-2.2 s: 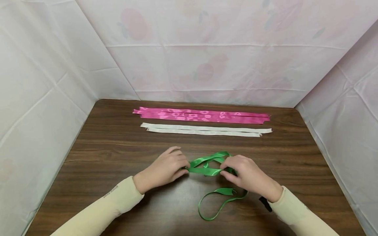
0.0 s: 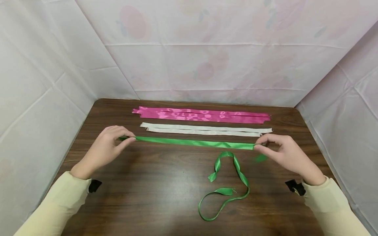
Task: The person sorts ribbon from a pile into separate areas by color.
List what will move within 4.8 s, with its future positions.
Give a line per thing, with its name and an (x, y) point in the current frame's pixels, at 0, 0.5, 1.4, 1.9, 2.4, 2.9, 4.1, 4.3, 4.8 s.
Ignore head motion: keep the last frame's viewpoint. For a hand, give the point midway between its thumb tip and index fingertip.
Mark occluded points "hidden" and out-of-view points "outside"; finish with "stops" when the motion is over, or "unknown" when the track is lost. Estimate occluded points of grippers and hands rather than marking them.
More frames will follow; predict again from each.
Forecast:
left hand: (128, 141) (124, 137) (131, 139) (134, 139) (132, 139) (131, 138) (148, 136) (160, 139) (192, 150)
right hand: (252, 149) (258, 144) (262, 142) (259, 144) (259, 146) (260, 145) (257, 144) (251, 146) (237, 151)

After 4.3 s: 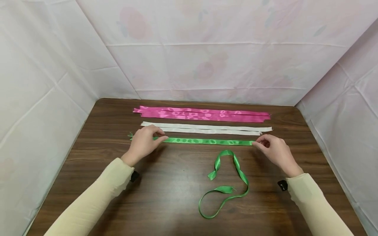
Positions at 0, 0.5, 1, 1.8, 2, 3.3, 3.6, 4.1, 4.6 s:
green satin ribbon: (243, 195) (243, 195) (243, 195) (247, 197) (248, 197) (241, 183) (239, 179) (232, 169) (232, 162)
left hand: (161, 137) (192, 148) (212, 155) (214, 157) (213, 157) (190, 147) (187, 149) (178, 145) (169, 145)
right hand: (251, 144) (237, 149) (228, 153) (224, 157) (225, 157) (226, 150) stops

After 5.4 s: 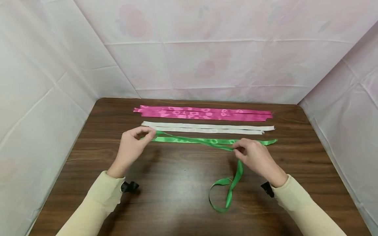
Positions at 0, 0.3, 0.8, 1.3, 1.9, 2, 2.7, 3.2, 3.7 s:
green satin ribbon: (230, 149) (225, 147) (219, 148) (215, 146) (208, 145) (207, 145) (201, 145) (198, 145) (198, 146)
left hand: (151, 132) (142, 132) (135, 136) (130, 137) (122, 138) (120, 138) (112, 139) (109, 140) (110, 143)
right hand: (229, 152) (233, 152) (240, 152) (245, 149) (250, 148) (252, 149) (260, 149) (266, 149) (273, 147)

